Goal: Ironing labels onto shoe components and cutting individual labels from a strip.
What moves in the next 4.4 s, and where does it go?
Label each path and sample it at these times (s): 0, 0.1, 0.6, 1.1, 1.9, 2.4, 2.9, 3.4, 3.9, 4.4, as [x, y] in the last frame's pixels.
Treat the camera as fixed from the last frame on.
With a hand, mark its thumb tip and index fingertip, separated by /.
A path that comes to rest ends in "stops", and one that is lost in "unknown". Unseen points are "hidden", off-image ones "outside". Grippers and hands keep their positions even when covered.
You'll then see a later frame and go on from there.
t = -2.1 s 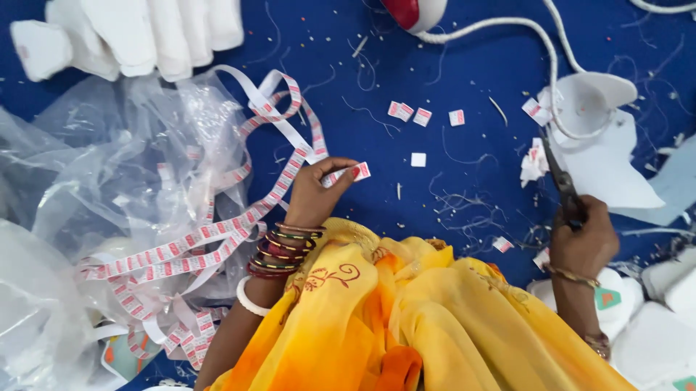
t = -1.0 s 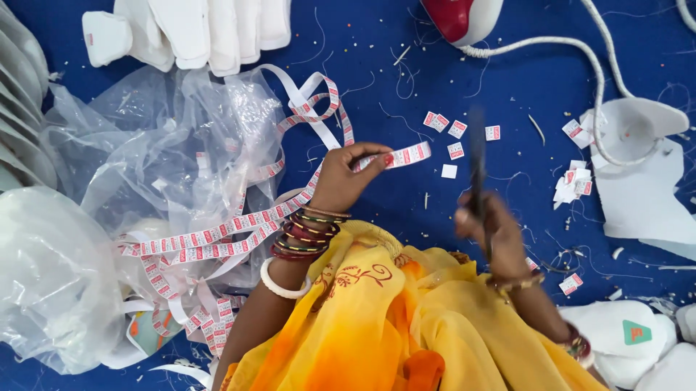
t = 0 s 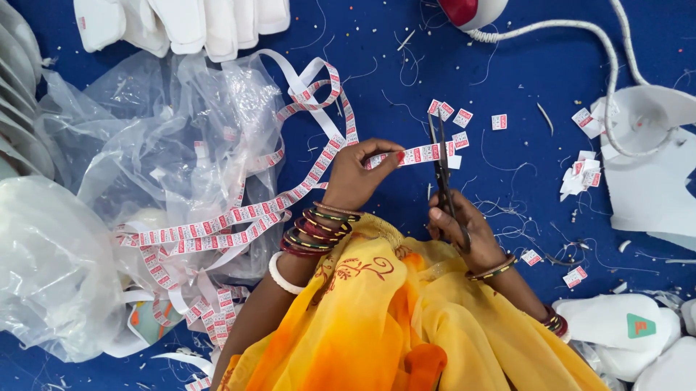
black metal scissors: [444, 182] [444, 183] [441, 185] [432, 185] [457, 171] [439, 200] [434, 195] [437, 186] [434, 198] [430, 190]
red and white label strip: [407, 156] [407, 157] [397, 154] [404, 155] [412, 196] [390, 148] [393, 153] [397, 155] [394, 152] [402, 158]
left hand: [398, 159]/[400, 150] [399, 159]/[400, 150] [395, 155]/[396, 148] [402, 156]/[402, 148] [416, 192]/[419, 183] [383, 150]/[387, 142] [381, 153]/[385, 146] [387, 158]/[390, 150] [386, 153]/[389, 148] [395, 159]/[398, 151]
right hand: [433, 211]/[430, 205] [432, 211]/[431, 204] [427, 211]/[431, 209] [421, 208]/[423, 210] [434, 202]/[443, 187] [436, 240]/[433, 231] [427, 226]/[424, 221] [426, 217]/[426, 213] [427, 226]/[426, 228] [420, 215]/[421, 215]

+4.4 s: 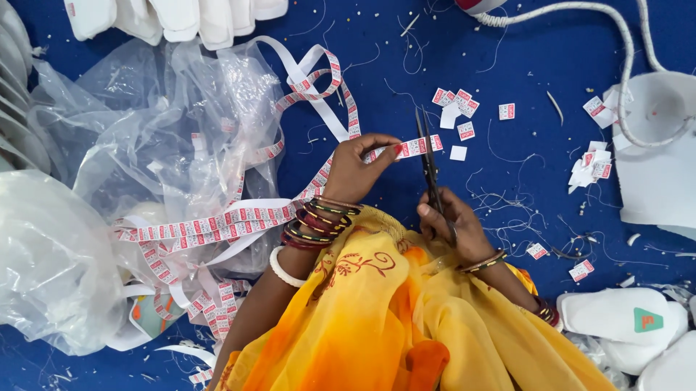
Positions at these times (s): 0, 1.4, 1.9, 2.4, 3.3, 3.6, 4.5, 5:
black metal scissors: [432, 182] [439, 184] [446, 179] [446, 179] [429, 182] [431, 179] [422, 180] [463, 154]
red and white label strip: [402, 150] [394, 143] [398, 149] [399, 151] [395, 147] [397, 149] [399, 148] [413, 189]
left hand: [396, 151]/[398, 143] [382, 146]/[384, 138] [387, 153]/[390, 146] [389, 153]/[391, 145] [389, 150]/[391, 143] [392, 151]/[393, 144] [398, 149]/[400, 140] [412, 185]/[417, 177]
right hand: [421, 207]/[422, 207] [430, 221]/[428, 213] [432, 213]/[434, 205] [432, 210]/[435, 201] [418, 212]/[422, 209] [419, 207]/[423, 203] [410, 208]/[414, 203] [435, 191]/[446, 176]

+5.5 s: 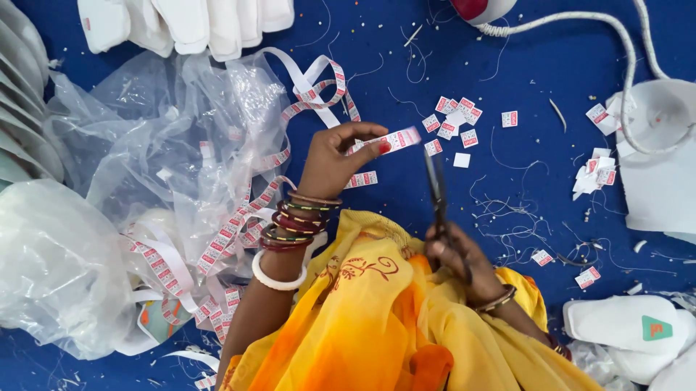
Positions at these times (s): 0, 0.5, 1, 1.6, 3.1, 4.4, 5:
black metal scissors: [438, 200] [446, 189] [443, 179] [447, 187] [431, 178] [443, 184] [442, 178]
red and white label strip: [387, 142] [399, 154] [406, 152] [401, 142] stops
left hand: [383, 146]/[384, 133] [391, 154]/[395, 146] [398, 155]/[401, 147] [397, 143]/[397, 137] [403, 147]/[404, 140] [391, 146]/[395, 138] [392, 147]/[396, 140]
right hand: [435, 244]/[431, 234] [437, 222]/[432, 215] [432, 210]/[431, 205] [433, 217]/[433, 214] [421, 209]/[423, 206] [436, 213]/[431, 207] [430, 211]/[431, 205]

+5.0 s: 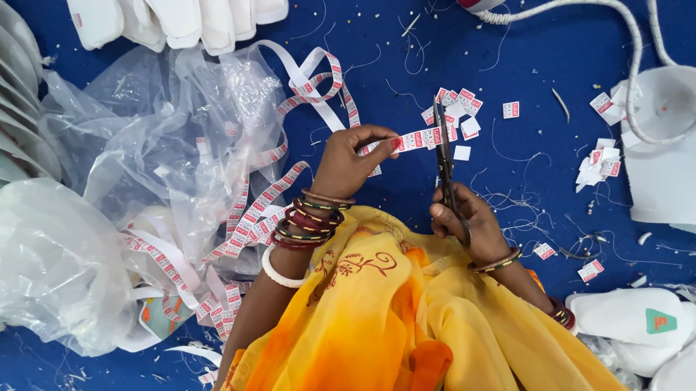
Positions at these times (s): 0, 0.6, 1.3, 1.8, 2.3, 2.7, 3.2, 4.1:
black metal scissors: [446, 174] [430, 181] [436, 179] [426, 177] [468, 147] [470, 185] [445, 173] [430, 183]
red and white label strip: [401, 142] [396, 140] [396, 143] [407, 145] [420, 180] [392, 135] [407, 149] [403, 140]
left hand: [393, 144]/[397, 136] [394, 141]/[396, 134] [395, 142]/[397, 137] [406, 145]/[410, 139] [424, 176]/[428, 172] [390, 141]/[392, 134] [404, 147]/[405, 142] [401, 140]/[402, 133]
right hand: [433, 208]/[435, 201] [422, 209]/[422, 207] [423, 213]/[426, 208] [416, 209]/[419, 204] [439, 188]/[450, 173] [452, 215]/[456, 201] [435, 207]/[433, 199] [423, 217]/[423, 212]

